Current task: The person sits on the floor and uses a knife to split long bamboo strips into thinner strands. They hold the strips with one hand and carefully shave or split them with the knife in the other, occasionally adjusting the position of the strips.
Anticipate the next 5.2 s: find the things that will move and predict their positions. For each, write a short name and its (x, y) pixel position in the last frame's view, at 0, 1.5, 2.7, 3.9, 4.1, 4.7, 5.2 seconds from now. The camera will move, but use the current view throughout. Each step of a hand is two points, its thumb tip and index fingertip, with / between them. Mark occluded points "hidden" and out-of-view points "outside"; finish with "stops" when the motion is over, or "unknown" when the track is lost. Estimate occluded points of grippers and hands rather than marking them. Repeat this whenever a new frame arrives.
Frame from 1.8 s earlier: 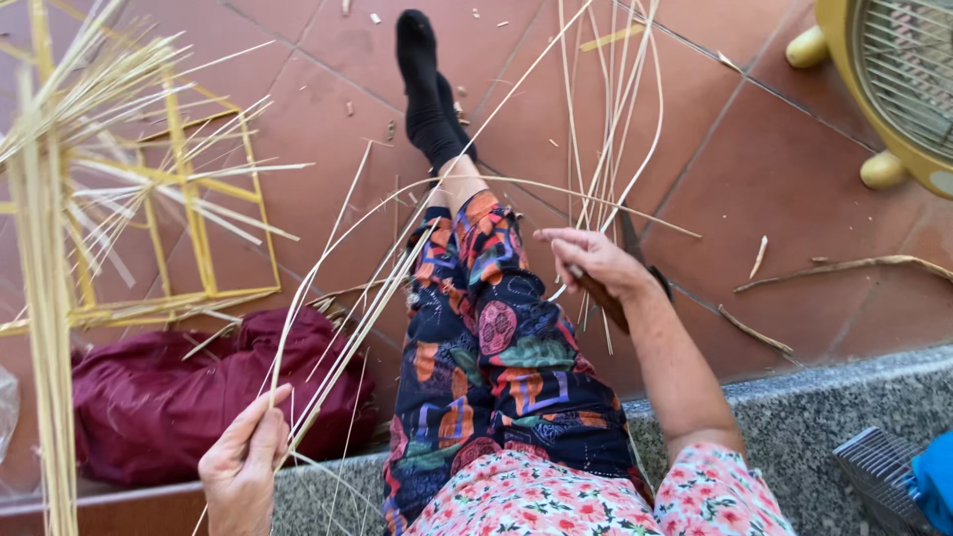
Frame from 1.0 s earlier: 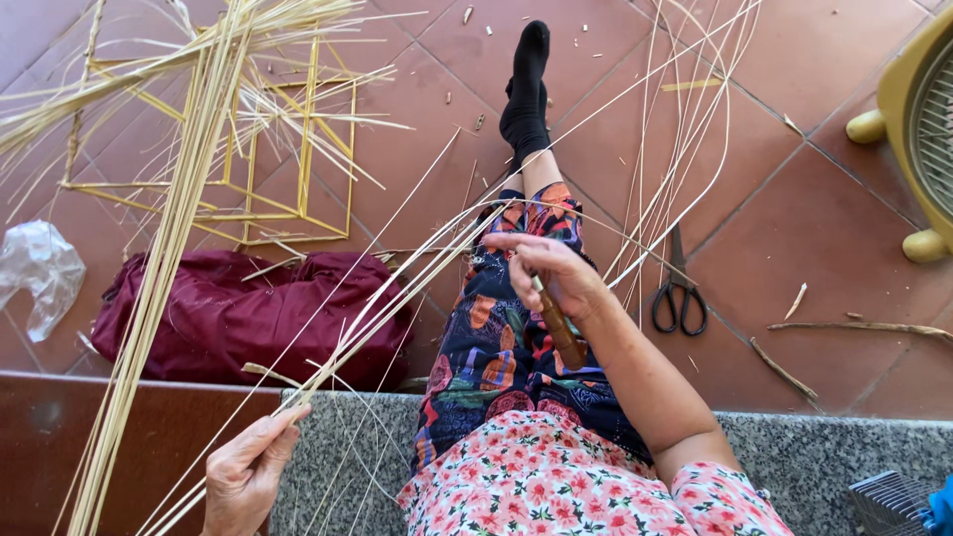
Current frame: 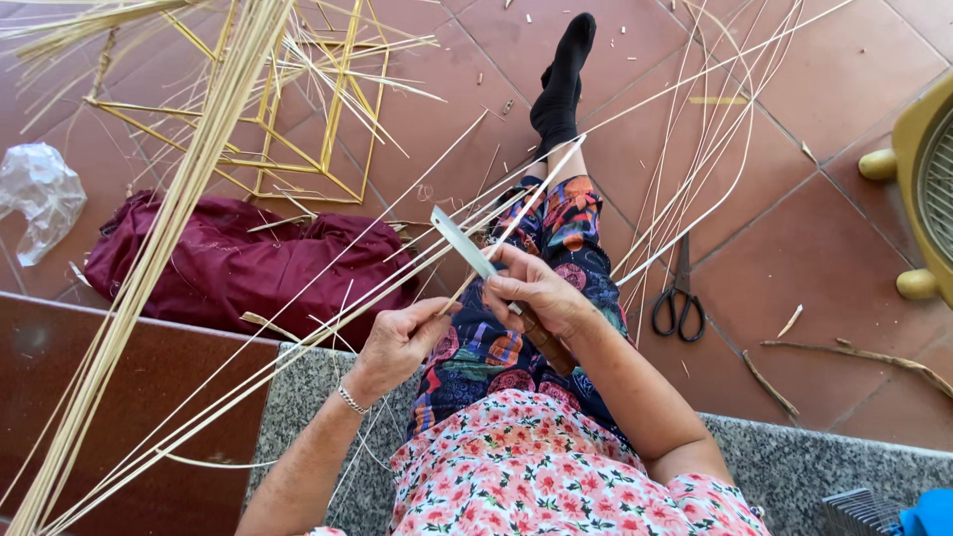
wooden-handled knife: (503, 289) (516, 266) (502, 313) (543, 278) (547, 276) (544, 269) (524, 292)
long bamboo strip: (479, 271) (486, 289) (477, 270) (493, 292) stops
left hand: (450, 322)/(457, 304) (454, 332)/(464, 329) (458, 302)/(468, 302) (446, 332)/(456, 335) (441, 335)/(451, 341) (466, 317)/(475, 311) (490, 299)/(501, 304)
right hand: (493, 277)/(478, 267) (514, 261)/(513, 254) (500, 309)/(475, 279) (542, 275)/(533, 255) (548, 268)/(539, 249) (540, 270)/(539, 247) (527, 297)/(513, 273)

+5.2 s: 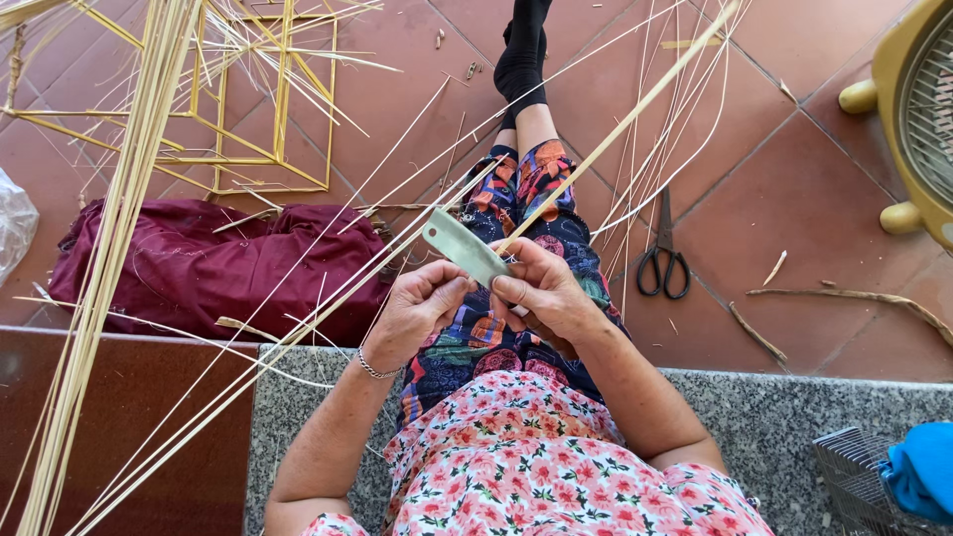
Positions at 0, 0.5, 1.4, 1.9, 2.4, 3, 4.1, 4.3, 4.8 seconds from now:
wooden-handled knife: (496, 274) (519, 249) (546, 229) (546, 241) (592, 267) (583, 269) (585, 302) (577, 309) (570, 321)
long bamboo strip: (465, 277) (463, 287) (456, 294) (417, 315) (384, 316) (376, 320) (364, 308) (368, 313) (371, 312)
left hand: (463, 284)/(475, 288) (439, 305)/(448, 314) (440, 309)/(448, 298) (459, 294)/(465, 294) (443, 284)/(449, 280) (450, 277)/(449, 273) (519, 274)/(515, 276) (526, 283)/(520, 281) (527, 287)/(525, 284)
right hand: (499, 279)/(483, 255) (525, 251)/(515, 236) (547, 233)/(536, 214) (543, 242)/(531, 229) (595, 197)/(576, 184) (594, 249)/(571, 190) (606, 280)/(557, 242) (598, 288)/(551, 255) (590, 296)/(534, 276)

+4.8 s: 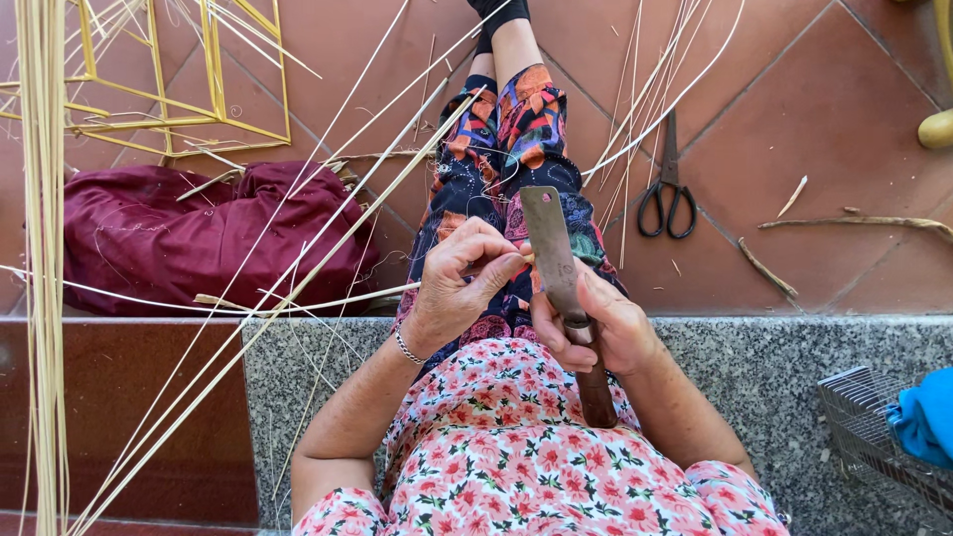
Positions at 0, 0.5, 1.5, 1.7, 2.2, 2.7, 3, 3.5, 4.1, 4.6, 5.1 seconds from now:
left hand: (519, 261)/(517, 257) (522, 263)/(517, 263) (519, 266)/(509, 268) (519, 265)/(509, 268) (519, 268)/(507, 272) (512, 273)/(504, 279) stops
right hand: (588, 275)/(526, 249) (592, 275)/(527, 252) (585, 279)/(521, 254) (580, 283)/(520, 259) (574, 283)/(520, 263) (574, 290)/(518, 273) (574, 291)/(520, 277) (573, 290)/(525, 277) (576, 286)/(518, 271) (568, 286)/(520, 273) (566, 281)/(519, 268)

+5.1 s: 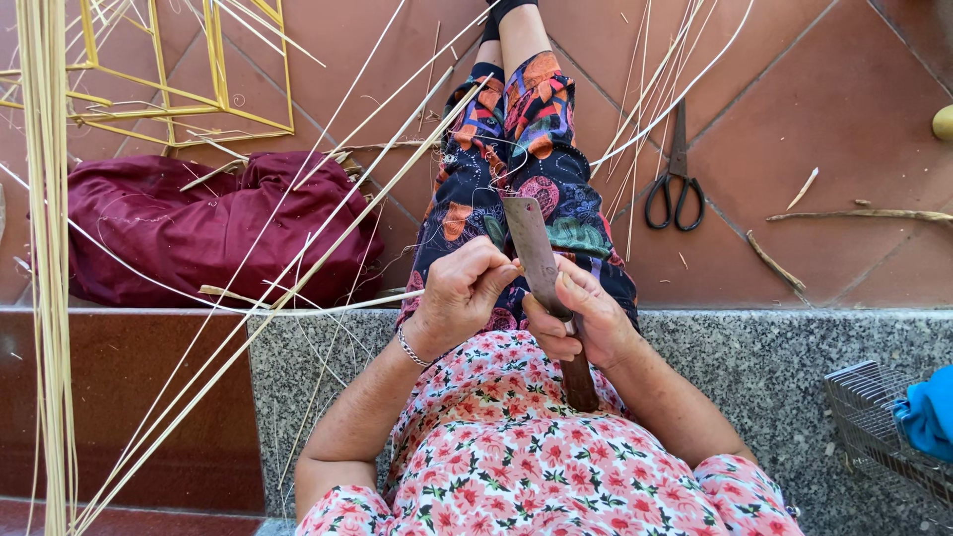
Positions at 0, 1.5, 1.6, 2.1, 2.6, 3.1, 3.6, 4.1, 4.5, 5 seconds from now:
wooden-handled knife: (551, 301) (561, 302) (563, 301) (557, 307) (554, 310) (557, 301) (559, 300) (549, 295) (565, 287) (560, 287)
left hand: (519, 271)/(507, 270) (519, 278)/(519, 274) (519, 279)/(519, 274) (518, 280)/(520, 278) (520, 284)/(515, 279) (519, 284)/(513, 277) (520, 278)/(503, 278) (523, 276)/(509, 275) (516, 273)/(513, 274) (529, 266)/(527, 269)
right hand: (568, 275)/(521, 263) (587, 276)/(521, 262) (586, 281)/(521, 263) (584, 292)/(526, 274) (576, 300)/(536, 298) (581, 290)/(532, 276) (575, 273)/(522, 270) (568, 273)/(525, 271) (578, 262)/(523, 257) (577, 265)/(534, 265)

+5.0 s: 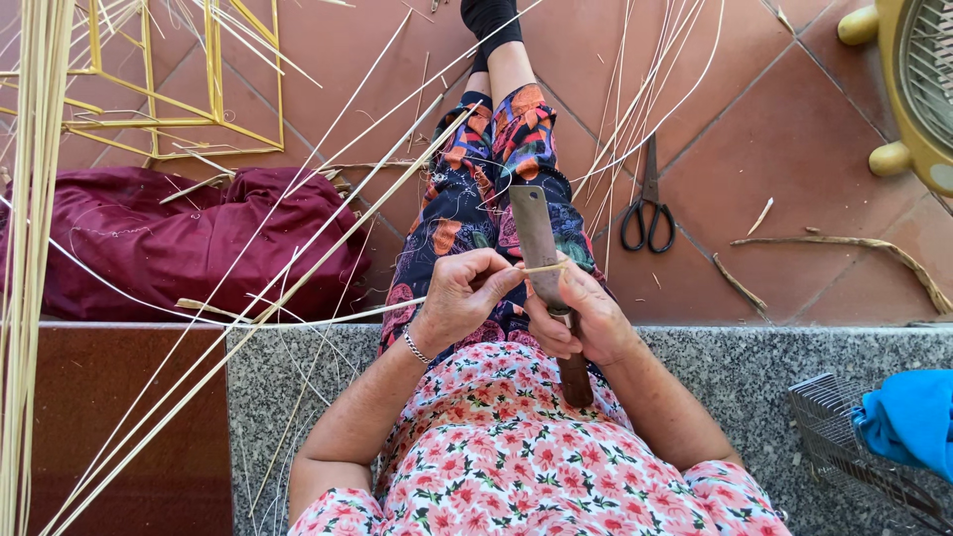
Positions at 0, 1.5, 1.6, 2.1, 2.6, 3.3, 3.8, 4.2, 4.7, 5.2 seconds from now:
wooden-handled knife: (551, 292) (572, 261) (578, 263) (581, 410) (601, 327) (576, 180) (586, 139) (593, 121) (492, 233) (490, 207)
long bamboo strip: (350, 316) (339, 338) (340, 337) (416, 366) (495, 436) (462, 333) (436, 280) (427, 254) (432, 218) (427, 225)
left hand: (518, 274)/(516, 277) (493, 273)/(487, 239) (496, 276)/(495, 258) (483, 443)/(494, 435) (490, 428)/(489, 401) (457, 341)/(454, 331) (430, 292)/(433, 294) (420, 265)/(426, 271) (424, 228)/(427, 223) (417, 232)/(426, 228)
right hand: (567, 271)/(525, 272) (592, 222)/(531, 251) (599, 229)/(538, 249) (633, 399)/(555, 433) (638, 330)/(548, 357) (606, 141)/(537, 157) (608, 94)/(560, 104) (608, 76)/(567, 89) (491, 216)/(463, 204) (493, 163)/(452, 184)

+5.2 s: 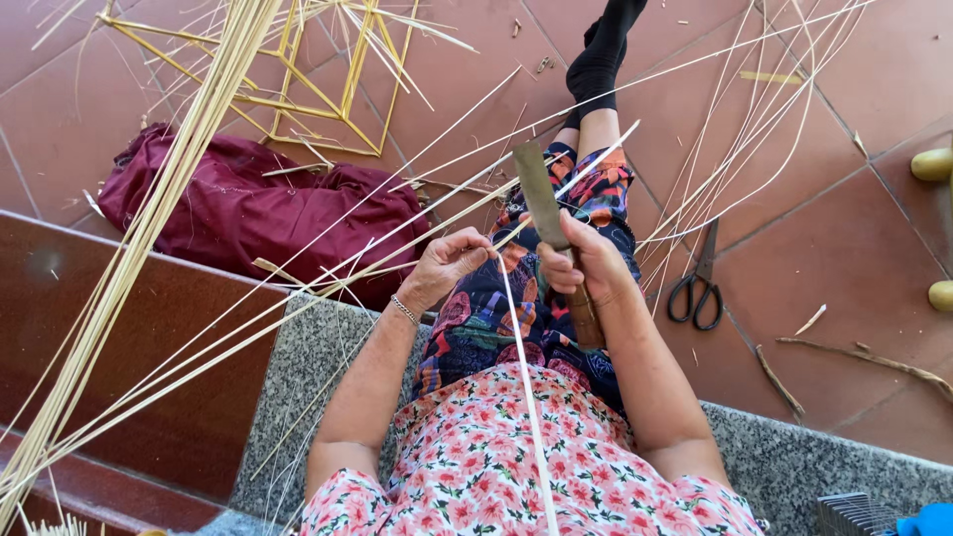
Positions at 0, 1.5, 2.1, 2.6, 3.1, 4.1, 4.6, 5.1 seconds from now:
wooden-handled knife: (557, 246) (564, 233) (563, 441) (594, 460) (629, 481) (651, 331) (634, 242) (654, 199)
long bamboo strip: (496, 250) (513, 212) (655, 406) (651, 462) (672, 456) (550, 374) (515, 310) (505, 285)
left hand: (483, 255)/(492, 253) (505, 224)/(505, 224) (516, 430)/(507, 419) (463, 438)/(461, 409) (427, 191)/(428, 187) (510, 345)/(510, 337) (504, 311)/(498, 308) (496, 296)/(497, 292)
right hand: (568, 209)/(528, 219) (575, 197)/(545, 207) (618, 448)/(567, 448) (581, 518)/(530, 502) (680, 480)/(597, 462) (689, 334)/(611, 334) (665, 212)/(607, 219) (687, 164)/(637, 181)

